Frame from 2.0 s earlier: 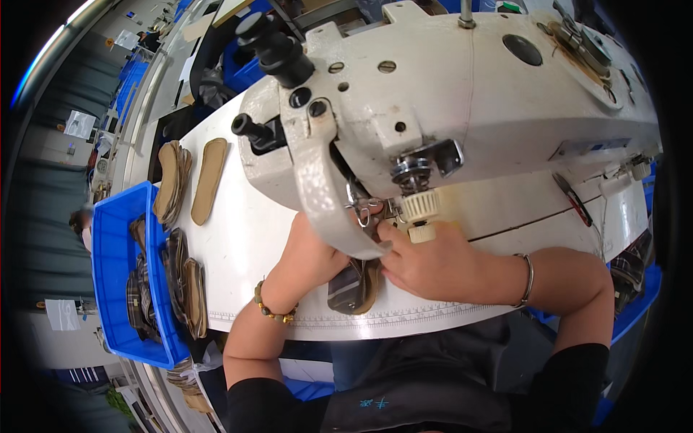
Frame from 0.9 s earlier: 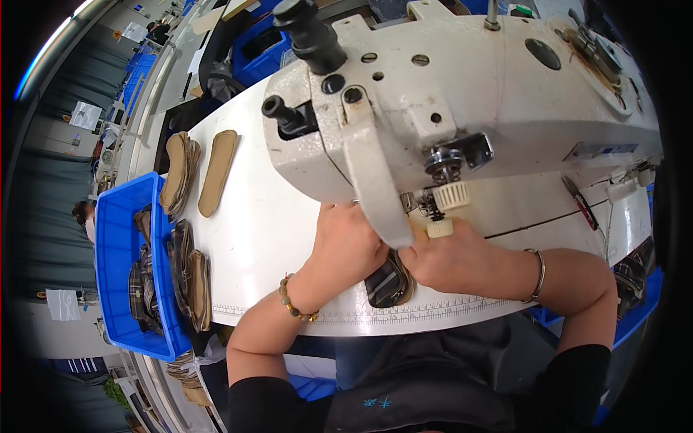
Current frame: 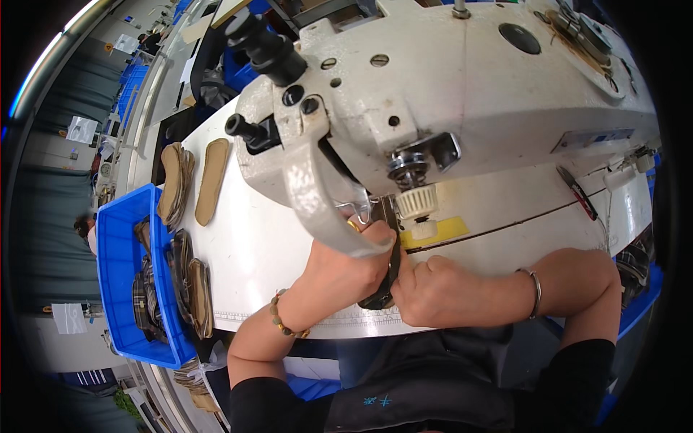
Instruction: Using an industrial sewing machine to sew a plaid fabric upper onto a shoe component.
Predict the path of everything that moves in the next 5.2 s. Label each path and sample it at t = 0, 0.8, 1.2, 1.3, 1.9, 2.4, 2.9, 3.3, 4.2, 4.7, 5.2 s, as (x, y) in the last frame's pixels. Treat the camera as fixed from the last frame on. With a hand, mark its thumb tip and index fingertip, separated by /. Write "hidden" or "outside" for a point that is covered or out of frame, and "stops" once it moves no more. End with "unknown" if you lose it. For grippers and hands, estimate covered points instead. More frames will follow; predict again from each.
plaid upper with tan base: (386, 268) (388, 245) (383, 242) (379, 247) (382, 212) (382, 218) (383, 217) (376, 239) (371, 228) (299, 210) (372, 224)
left hand: (377, 253)/(389, 239) (378, 250)/(384, 236) (377, 222)/(376, 222) (377, 216)/(371, 219) (369, 251)/(383, 228) (374, 246)/(380, 230) (380, 251)/(386, 237) (378, 229)/(382, 218) (370, 223)/(370, 219) (382, 216)/(375, 219) (367, 218)/(366, 212)
right hand: (414, 288)/(416, 272) (415, 281)/(413, 259) (414, 260)/(416, 252) (412, 255)/(418, 252) (409, 256)/(416, 254) (410, 267)/(416, 262) (411, 273)/(409, 257) (409, 254)/(411, 248) (410, 254)/(392, 229) (407, 250)/(406, 246) (403, 244)/(397, 236)

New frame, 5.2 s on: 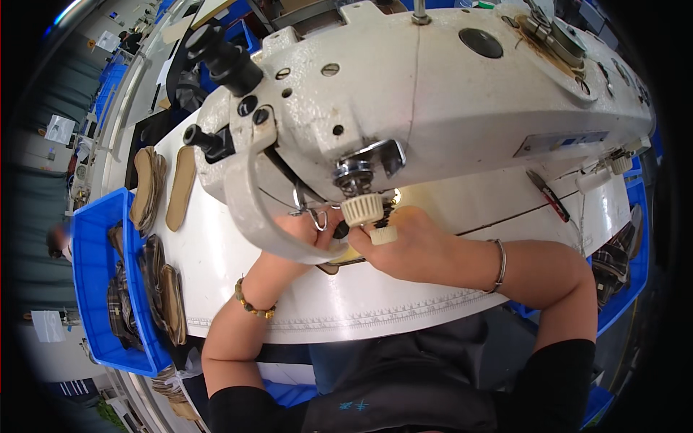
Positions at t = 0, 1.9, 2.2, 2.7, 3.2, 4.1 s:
plaid upper with tan base: (339, 229) (270, 213) (266, 218) (254, 219) (245, 218) (326, 297)
left hand: (334, 223)/(333, 217) (337, 234)/(348, 215) (336, 236)/(342, 220) (331, 231)/(342, 217) (324, 223)/(337, 211) (363, 316)/(373, 319)
right hand: (370, 249)/(364, 241) (381, 240)/(383, 236) (383, 247)/(391, 246) (381, 251)/(389, 252) (378, 250)/(386, 249) (362, 304)/(382, 297)

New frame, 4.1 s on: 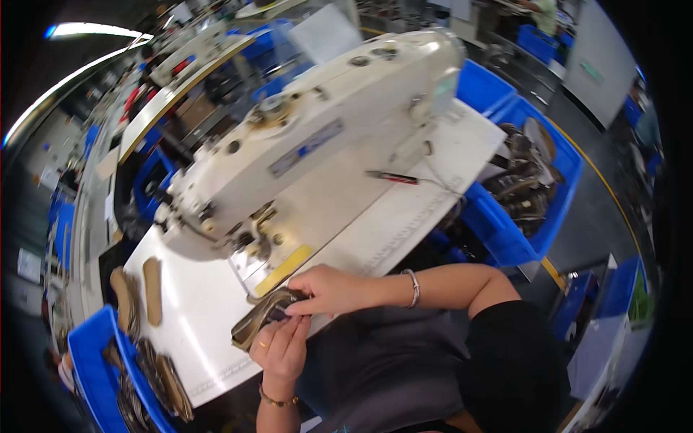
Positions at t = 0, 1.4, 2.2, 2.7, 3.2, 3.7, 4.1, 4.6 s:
tan oval panel: (153, 291) (166, 273) (248, 301) stops
plaid upper with tan lining: (174, 388) (174, 388) (174, 388) (202, 382) (290, 384) (300, 365) (310, 370) (316, 377)
left hand: (301, 323)/(305, 320) (164, 292)/(163, 295) (211, 330)/(193, 325) (195, 370)/(198, 370) (252, 356)/(264, 364) (305, 360)/(292, 359) (300, 365)/(306, 356) (322, 365)/(321, 354)
right hand: (291, 311)/(307, 305) (330, 282)/(344, 282) (289, 326)/(266, 294) (283, 330)/(259, 291) (302, 379)/(301, 374) (293, 361)/(300, 351) (295, 326)/(311, 345) (293, 338)/(318, 351)

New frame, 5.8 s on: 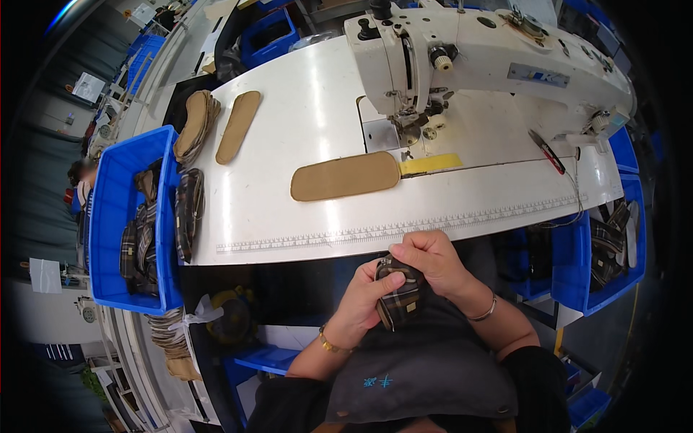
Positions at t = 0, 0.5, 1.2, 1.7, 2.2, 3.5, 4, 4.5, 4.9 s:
tan oval panel: (345, 176) (345, 176) (345, 176) (302, 165) (306, 164) (310, 167) (316, 152) (316, 145) (305, 144)
plaid upper with tan lining: (398, 292) (395, 300) (355, 257) (346, 177) (346, 178) (354, 185) (354, 166) (355, 163) (370, 155)
left hand: (397, 275)/(405, 270) (377, 279)/(390, 279) (346, 232)/(344, 233) (388, 152)/(384, 151) (389, 151)/(384, 153) (385, 162)/(381, 158) (381, 137)/(383, 128) (380, 133)/(385, 125) (374, 139)/(376, 120)
right hand: (393, 247)/(406, 271) (388, 275)/(406, 286) (389, 239)/(399, 227) (395, 217)/(388, 187) (407, 187)/(409, 180) (415, 195)/(406, 183) (420, 177)/(404, 157) (423, 179)/(426, 178) (416, 175)/(419, 173)

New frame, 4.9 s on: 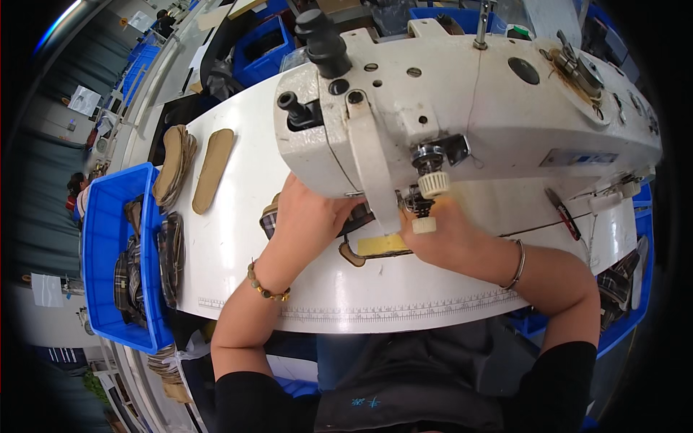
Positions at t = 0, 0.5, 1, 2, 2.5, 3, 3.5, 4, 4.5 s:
tan oval panel: (275, 201) (288, 195) (286, 193) (283, 194) (280, 209) (294, 242) (310, 277) (320, 281) (332, 276)
plaid upper with tan lining: (346, 221) (286, 222) (284, 218) (281, 219) (279, 230) (328, 253) (342, 268) (354, 272) (360, 273)
left hand: (353, 197)/(356, 175) (368, 219)/(372, 201) (366, 210)/(369, 197) (367, 211)/(373, 193) (365, 203)/(369, 184) (363, 202)/(366, 183) (367, 206)/(352, 191) (379, 205)/(365, 180) (369, 201)/(360, 189)
right hand: (404, 234)/(407, 233) (401, 225)/(398, 218) (401, 222)/(397, 213) (410, 245)/(389, 220) (406, 242)/(389, 221) (402, 242)/(407, 241) (393, 255)/(388, 244) (398, 252)/(384, 234) (396, 250)/(397, 245)

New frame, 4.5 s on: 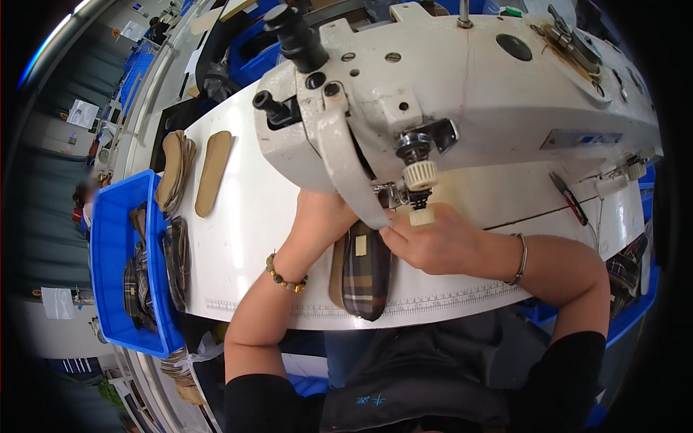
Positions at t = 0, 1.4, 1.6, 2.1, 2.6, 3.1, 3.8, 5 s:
tan oval panel: (337, 271) hidden hidden hidden hidden hidden hidden (369, 229)
plaid upper with tan lining: (366, 266) (380, 263) (379, 258) (380, 253) (378, 256) (372, 243) (351, 216) (369, 206)
left hand: (372, 194)/(363, 182) (370, 251)/(389, 227) (368, 243)/(385, 217) (364, 259)/(385, 234) (372, 250)/(393, 226) (362, 268)/(380, 222) (373, 264)/(388, 237) (343, 215)/(339, 192)
right hand: (401, 242)/(403, 238) (407, 284)/(409, 261) (401, 281)/(409, 262) (407, 285)/(411, 267) (406, 279)/(411, 265) (407, 263)/(404, 246) (410, 284)/(406, 264) (395, 217)/(405, 216)

